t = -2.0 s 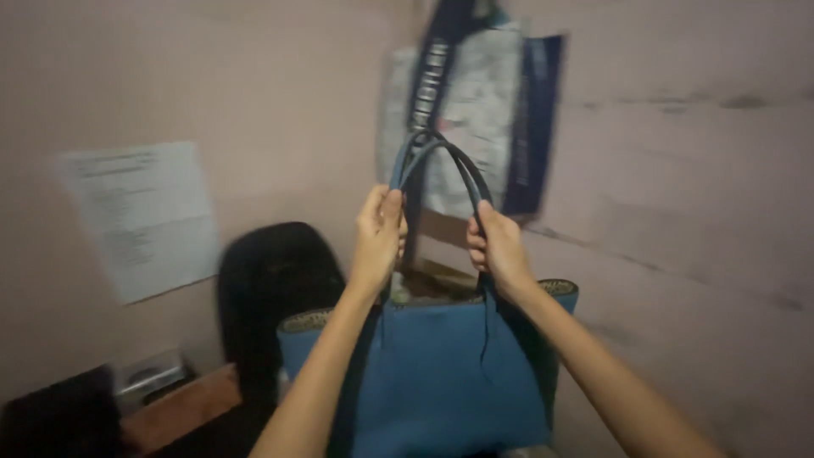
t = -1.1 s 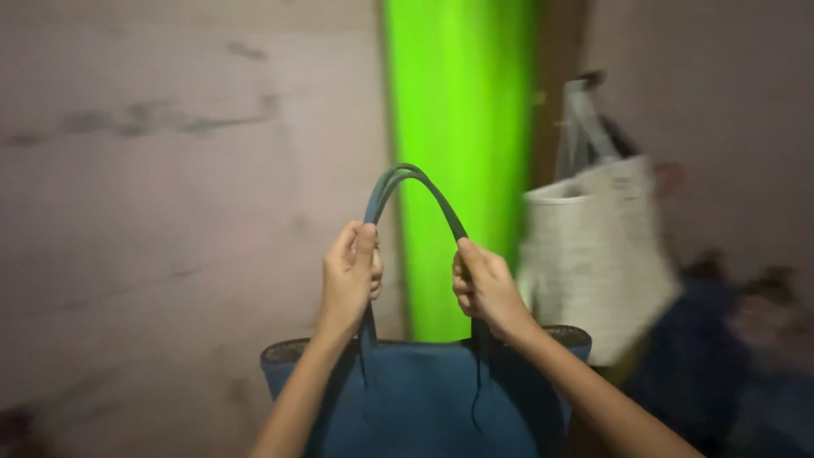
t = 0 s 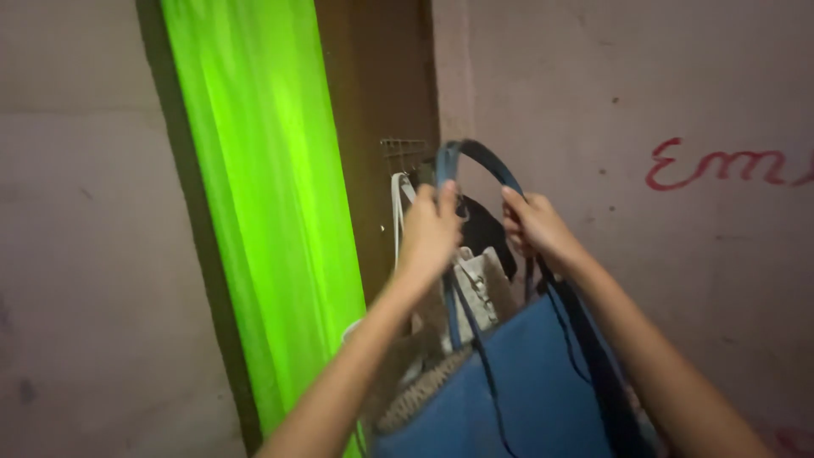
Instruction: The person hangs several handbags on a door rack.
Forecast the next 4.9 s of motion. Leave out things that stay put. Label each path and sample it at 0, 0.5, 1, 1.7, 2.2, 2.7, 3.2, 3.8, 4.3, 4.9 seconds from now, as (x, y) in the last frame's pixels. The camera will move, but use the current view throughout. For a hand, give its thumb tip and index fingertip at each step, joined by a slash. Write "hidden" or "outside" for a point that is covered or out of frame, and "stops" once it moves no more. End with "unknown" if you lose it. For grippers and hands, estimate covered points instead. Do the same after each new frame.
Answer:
blue leather handbag: (515, 388) (480, 323) (503, 308) (499, 299) (538, 319) (538, 319) hidden hidden hidden hidden
left hand: (453, 182)/(452, 204) (406, 186)/(388, 200) (411, 193)/(371, 159) (409, 192)/(372, 174) (421, 237)/(405, 189) (287, 271)/(255, 227) unknown
right hand: (507, 188)/(515, 217) (425, 193)/(427, 210) (427, 198)/(435, 195) (421, 188)/(425, 194) (415, 200)/(426, 163) (293, 266)/(295, 208) unknown

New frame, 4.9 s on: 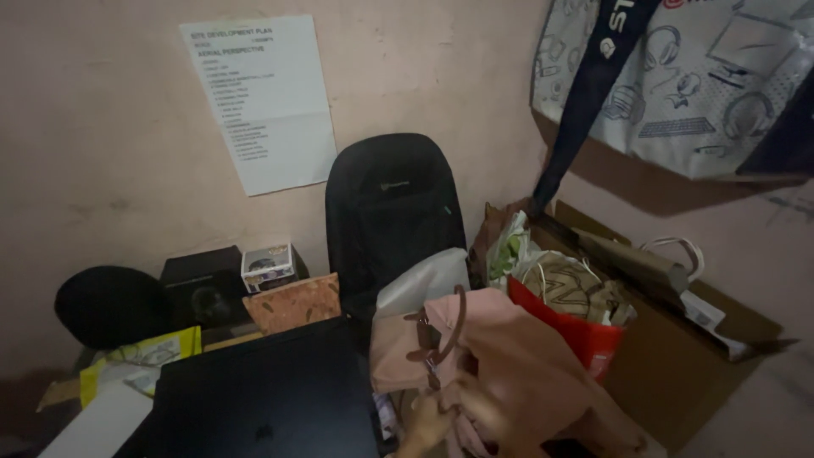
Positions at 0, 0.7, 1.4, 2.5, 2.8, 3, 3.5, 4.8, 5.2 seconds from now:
pink canvas tote bag: (509, 369) (571, 396) (570, 433) (579, 434) outside (592, 456) (593, 454) (536, 457) outside
left hand: (460, 411)/(450, 398) (563, 283)/(571, 287) (472, 276)/(495, 279) outside outside outside outside (445, 399)/(439, 392) (426, 416)/(410, 398)
right hand: (511, 366)/(509, 357) (607, 181)/(580, 178) (605, 317)/(594, 327) outside/(806, 296) outside outside (637, 415)/(637, 400) (661, 368)/(684, 361) (615, 425)/(612, 405)

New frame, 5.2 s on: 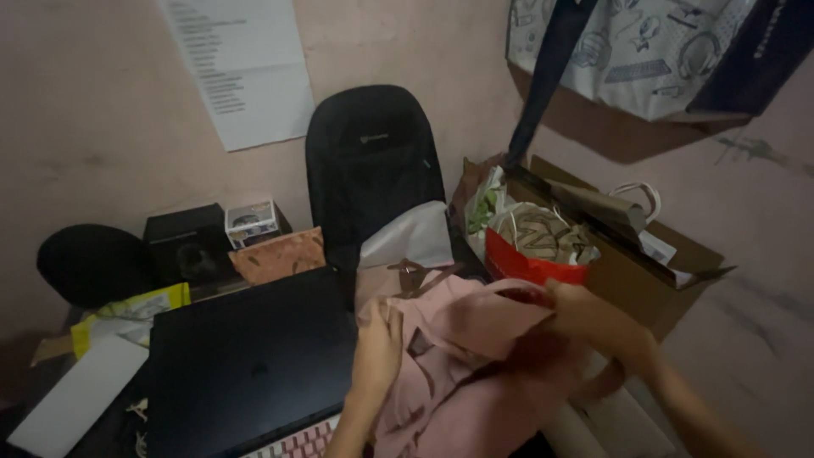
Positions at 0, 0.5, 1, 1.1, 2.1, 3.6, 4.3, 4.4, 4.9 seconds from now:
pink canvas tote bag: (477, 369) (474, 362) (484, 359) (481, 352) (511, 382) (482, 330) (498, 367) (500, 379) outside
left hand: (394, 307)/(381, 299) (411, 342)/(400, 326) (413, 310)/(404, 301) (401, 300)/(398, 297) (402, 332)/(409, 320) (450, 262)/(425, 231) (611, 221)/(582, 184) (612, 195)/(591, 154) outside
right hand: (542, 308)/(543, 295) (553, 283)/(539, 292) (579, 272)/(576, 267) (587, 273)/(585, 267) (627, 328)/(618, 338) (484, 277)/(475, 289) outside outside outside

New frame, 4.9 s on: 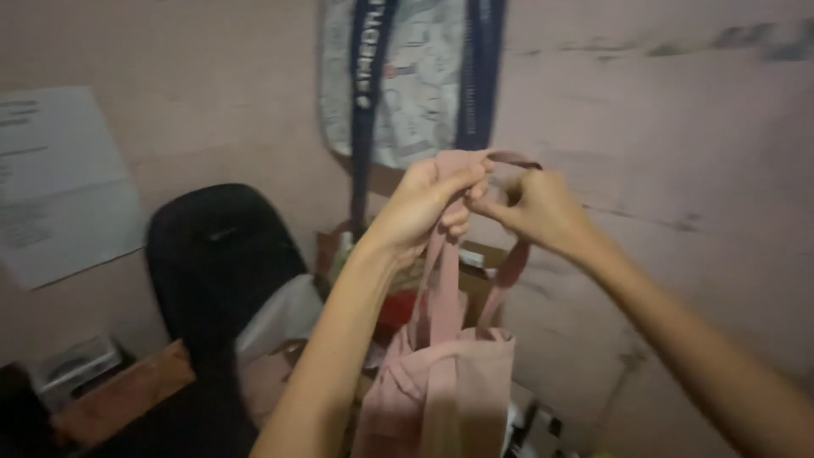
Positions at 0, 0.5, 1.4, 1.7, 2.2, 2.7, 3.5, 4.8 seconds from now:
pink canvas tote bag: (439, 394) outside outside hidden hidden hidden hidden hidden
left hand: (480, 173)/(491, 173) (619, 237)/(621, 244) outside unknown
right hand: (475, 208)/(498, 203) (597, 344)/(587, 325) unknown

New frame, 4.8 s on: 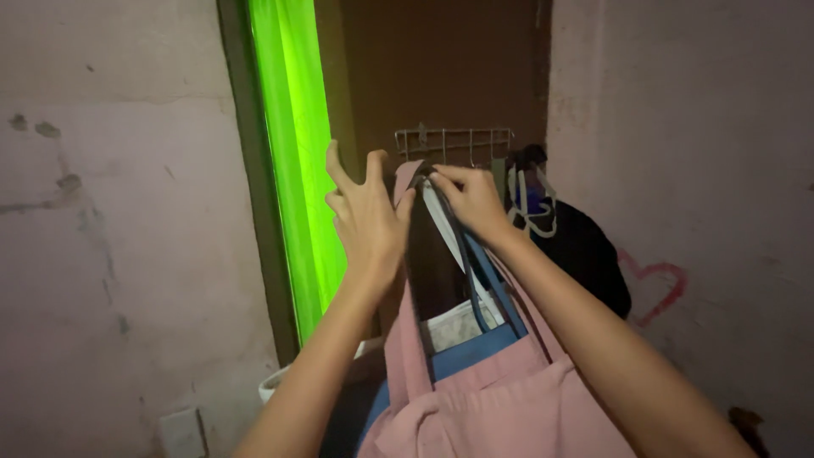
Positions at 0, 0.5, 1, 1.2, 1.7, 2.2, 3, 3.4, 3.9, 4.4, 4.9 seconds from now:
blue leather handbag: (452, 363) (452, 363) (452, 363) (452, 363) (452, 363) (471, 381) (473, 381) (470, 381) (467, 368) (452, 373) (464, 376)
pink canvas tote bag: (490, 413) (501, 430) (518, 435) (521, 430) (521, 430) (523, 429) (523, 424) (524, 424) (511, 411) (502, 404) (527, 408)
left hand: (409, 197)/(380, 155) (423, 199)/(389, 164) (418, 184)/(389, 171) (416, 181)/(392, 171) (422, 193)/(393, 172) (409, 181)/(390, 176) (423, 186)/(402, 191) (418, 184)/(401, 186) (415, 160)/(398, 179) (415, 147)/(399, 177) (420, 157)/(404, 167)
right hand: (435, 176)/(434, 163) (449, 182)/(433, 192) (442, 188)/(451, 179) (446, 186)/(459, 172) (446, 184)/(452, 176) (461, 165)/(465, 161) (446, 172)/(449, 168) (456, 160)/(456, 158) (447, 150)/(446, 142) (440, 159)/(438, 148) (442, 173)/(434, 153)

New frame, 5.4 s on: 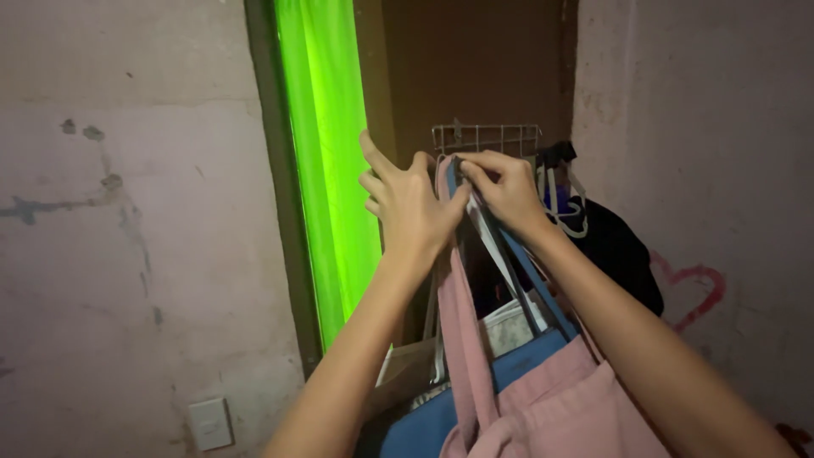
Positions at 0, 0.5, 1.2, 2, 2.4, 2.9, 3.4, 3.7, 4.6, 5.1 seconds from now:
blue leather handbag: (509, 365) (502, 360) (443, 426) (460, 440) (470, 443) outside (471, 431) (479, 427) outside (416, 404)
pink canvas tote bag: (553, 410) (540, 412) (569, 429) (598, 451) (598, 451) outside outside outside outside outside
white patterned handbag: (502, 331) (502, 331) (502, 331) (502, 331) (502, 331) (502, 331) (450, 356) (459, 348) (616, 410) (719, 449)
left hand: (455, 183)/(427, 164) (447, 183)/(425, 160) (474, 195)/(416, 142) (493, 232)/(457, 236) (496, 222)/(471, 222) (473, 127)/(471, 161) (451, 107)/(444, 147) (457, 101)/(448, 145) (422, 188)/(403, 223) (383, 157)/(378, 185)
right hand: (466, 167)/(459, 155) (463, 167)/(449, 155) (476, 189)/(478, 147) (491, 208)/(490, 195) (517, 181)/(527, 175) (502, 198)/(491, 198) (451, 170)/(443, 171) (446, 177)/(446, 168) (637, 181)/(625, 194) (737, 194)/(742, 210)

